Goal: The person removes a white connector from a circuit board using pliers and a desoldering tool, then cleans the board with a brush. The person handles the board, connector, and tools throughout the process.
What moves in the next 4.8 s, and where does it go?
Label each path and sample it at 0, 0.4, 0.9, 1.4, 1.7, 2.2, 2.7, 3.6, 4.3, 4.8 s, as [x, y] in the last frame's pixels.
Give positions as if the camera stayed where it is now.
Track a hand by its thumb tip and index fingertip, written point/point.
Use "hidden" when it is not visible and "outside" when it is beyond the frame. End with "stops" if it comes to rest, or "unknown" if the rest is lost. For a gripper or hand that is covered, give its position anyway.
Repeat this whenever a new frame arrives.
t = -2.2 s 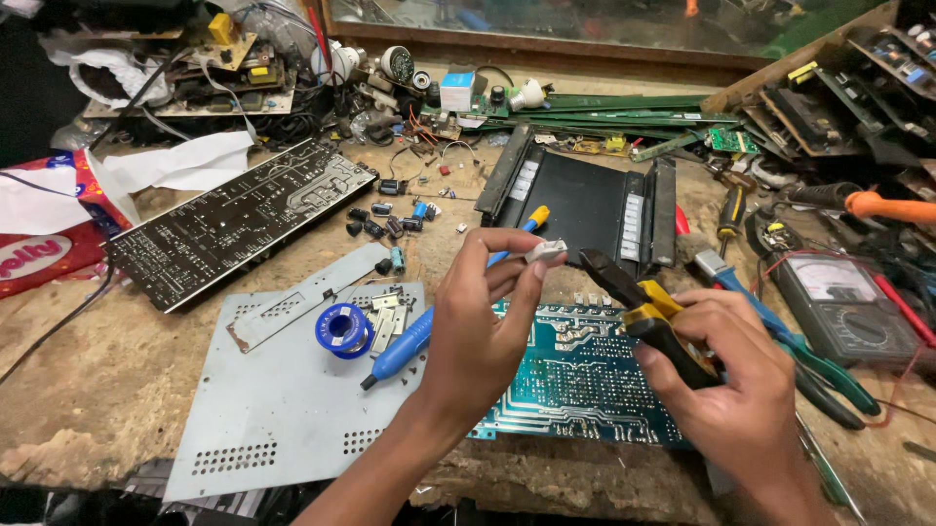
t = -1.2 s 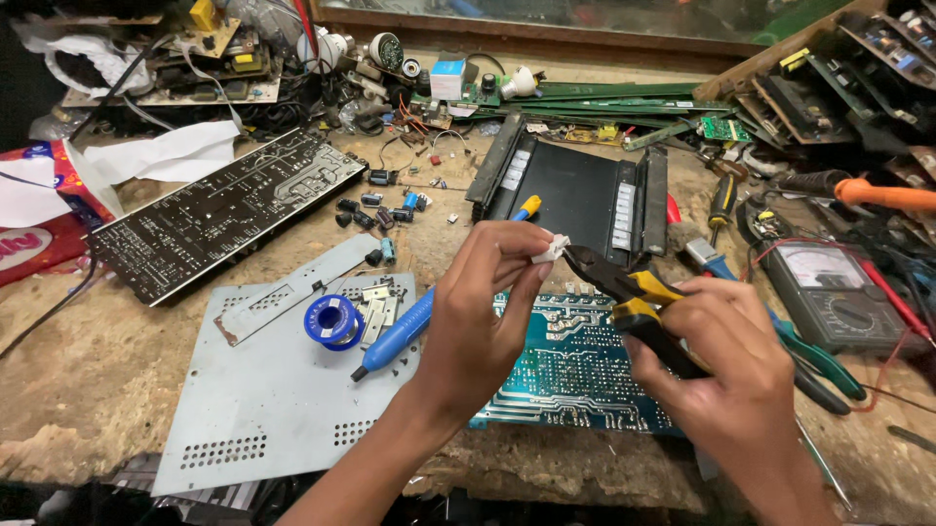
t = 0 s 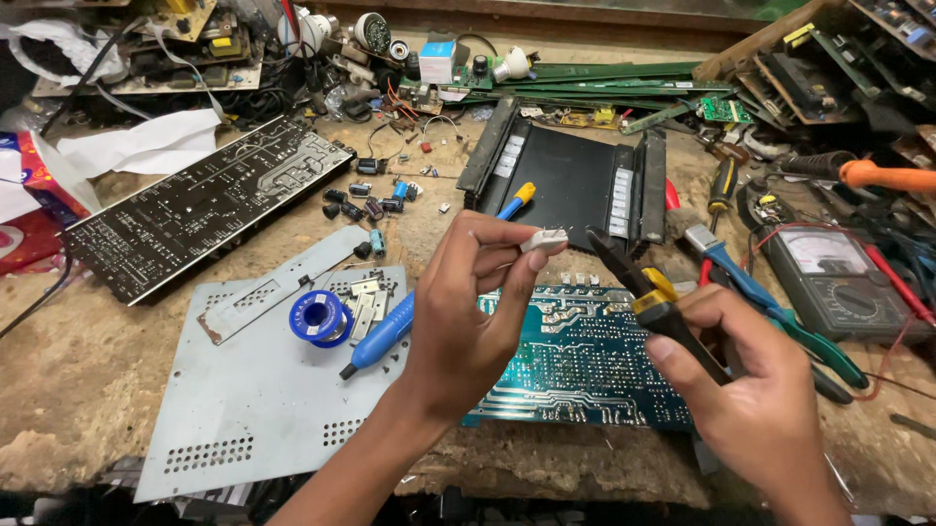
small white connector: [546, 240] [550, 240] [562, 249] [564, 259] [559, 264] [539, 249] [540, 263] [544, 278] [535, 280] [513, 267]
yellow and black cutting pliers: [655, 300] [651, 312] [654, 318] [655, 328] [661, 334] [690, 322] [643, 341] [622, 346] [598, 365] hidden
left hand: [540, 258]/[534, 245] [540, 262]/[538, 247] [546, 268]/[546, 259] [553, 278]/[554, 262] [559, 281]/[553, 262] [526, 263]/[521, 241] [527, 258]/[548, 241] [536, 269]/[554, 267] [522, 268]/[538, 267] [503, 257]/[516, 247]
right hand: [657, 337]/[671, 345] [652, 349]/[681, 364] [644, 358]/[672, 361] [649, 358]/[678, 370] [636, 357]/[669, 376] [669, 350]/[693, 360] [643, 380]/[678, 380] [623, 383]/[660, 373] [622, 375]/[658, 371] [686, 328]/[714, 336]

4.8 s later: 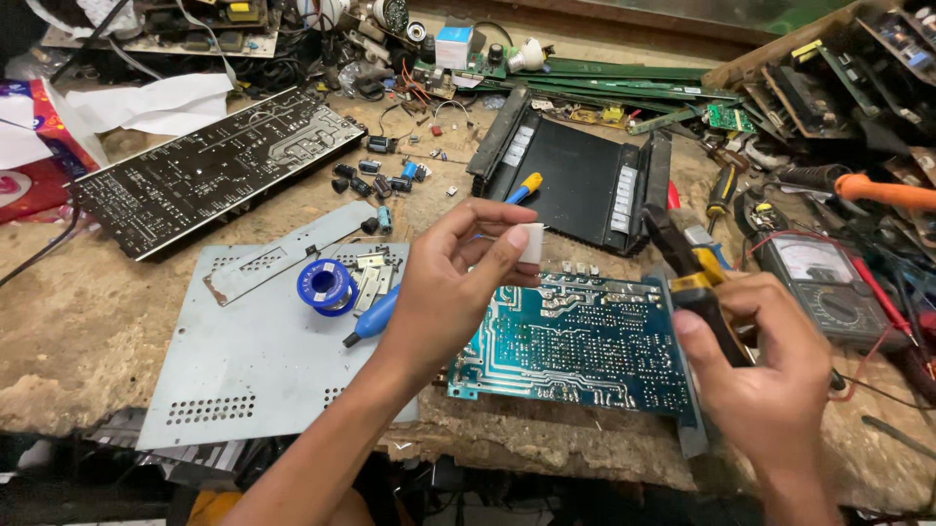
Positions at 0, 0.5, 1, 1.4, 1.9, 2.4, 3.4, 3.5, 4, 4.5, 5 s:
small white connector: [531, 243] [535, 261] [599, 278] [578, 299] [560, 289] [547, 274] [546, 276] [547, 272] [546, 275] [543, 272] [523, 264]
yellow and black cutting pliers: hidden [821, 342] [825, 359] [828, 374] stops
blue-handled brush: [708, 245] [708, 245] [770, 248] [764, 236] hidden hidden hidden hidden hidden hidden hidden
left hand: [524, 231]/[535, 225] [533, 249]/[533, 250] [600, 302]/[598, 260] [579, 326]/[587, 273] [566, 317]/[564, 265] [551, 303]/[540, 245] [548, 300]/[537, 247] [548, 296]/[538, 244] [546, 298]/[538, 245] [542, 296]/[530, 241] [525, 279]/[517, 240]
right hand: [687, 313]/[713, 323] [785, 334]/[824, 357] [736, 272]/[754, 260] [766, 253]/[778, 236] [741, 346]/[733, 317] [731, 309]/[755, 300] [722, 301]/[744, 294] [712, 300]/[737, 294] [713, 316]/[738, 311] [718, 335]/[745, 317] [751, 315]/[776, 308]

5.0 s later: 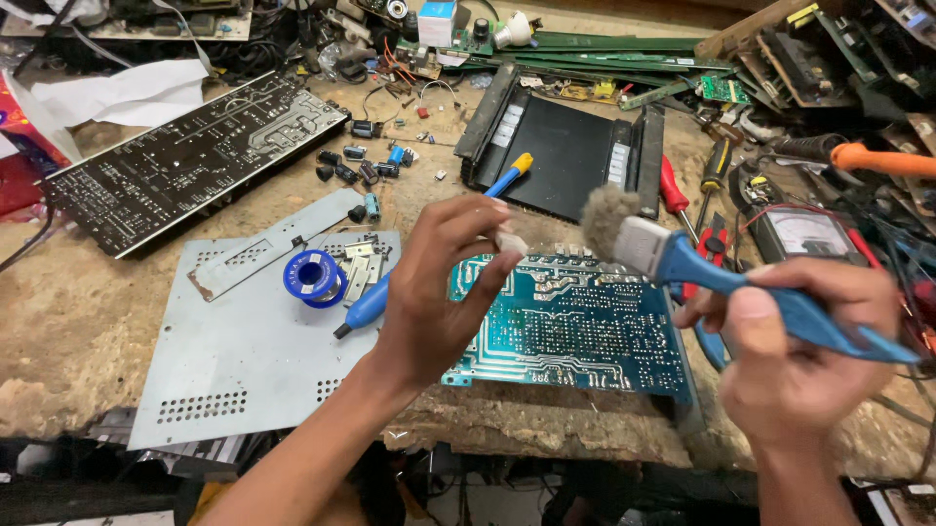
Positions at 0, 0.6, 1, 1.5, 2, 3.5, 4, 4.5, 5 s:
small white connector: [510, 244] [503, 250] [516, 264] [535, 269] [518, 261] hidden hidden [564, 294] [524, 256]
blue-handled brush: [717, 279] [700, 295] [688, 292] [681, 288] [736, 276] [621, 253] [620, 303] [613, 273] [663, 293]
left hand: [513, 260]/[504, 219] [514, 267]/[497, 212] [525, 284]/[504, 235] [541, 298]/[507, 243] [532, 286]/[496, 216] [544, 309]/[559, 269] [579, 323]/[603, 298] [568, 308]/[562, 275] [525, 269]/[520, 235]
right hand: [744, 290]/[770, 281] [727, 308]/[760, 293] [701, 315]/[728, 295] [707, 304]/[734, 289] [780, 287]/[795, 279] [623, 303]/[615, 289] [594, 302]/[588, 297] [628, 290]/[613, 273] [698, 298]/[678, 283]

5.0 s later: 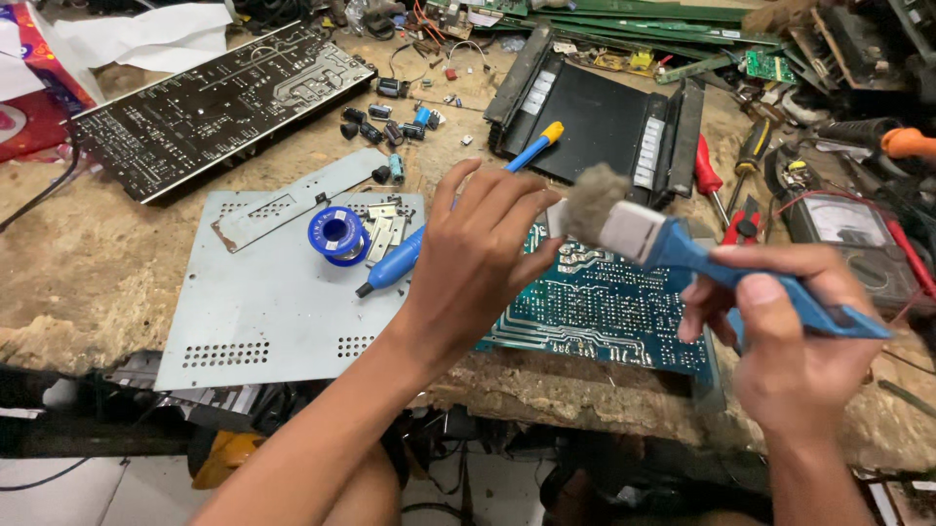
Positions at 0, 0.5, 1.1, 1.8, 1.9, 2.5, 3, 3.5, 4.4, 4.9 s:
small white connector: [559, 219] [559, 217] [568, 216] [432, 119] [415, 107] [411, 134] [409, 150] stops
blue-handled brush: [706, 263] [768, 253] [728, 251] [781, 233] [788, 235] [778, 240] [825, 235] [788, 243] [765, 247] [765, 247]
teal circuit board: [588, 295] [588, 295] [588, 295] [588, 295] [588, 295] [588, 295] [588, 295] [587, 297] [590, 265] [609, 269]
left hand: [558, 233]/[557, 197] [571, 241]/[554, 197] [580, 242]/[574, 203] [439, 122]/[438, 113] [411, 109]/[430, 104] [418, 117]/[413, 140] [565, 340]/[566, 236] [554, 372]/[591, 219] [544, 349]/[581, 214] [553, 349]/[594, 207]
right hand: [746, 269]/[723, 254] [806, 264]/[780, 247] [792, 255]/[764, 244] [808, 227]/[785, 222] [810, 228]/[790, 222] [800, 229]/[779, 225] [853, 223]/[839, 229] [783, 260]/[784, 223] [897, 340]/outside [924, 465]/outside

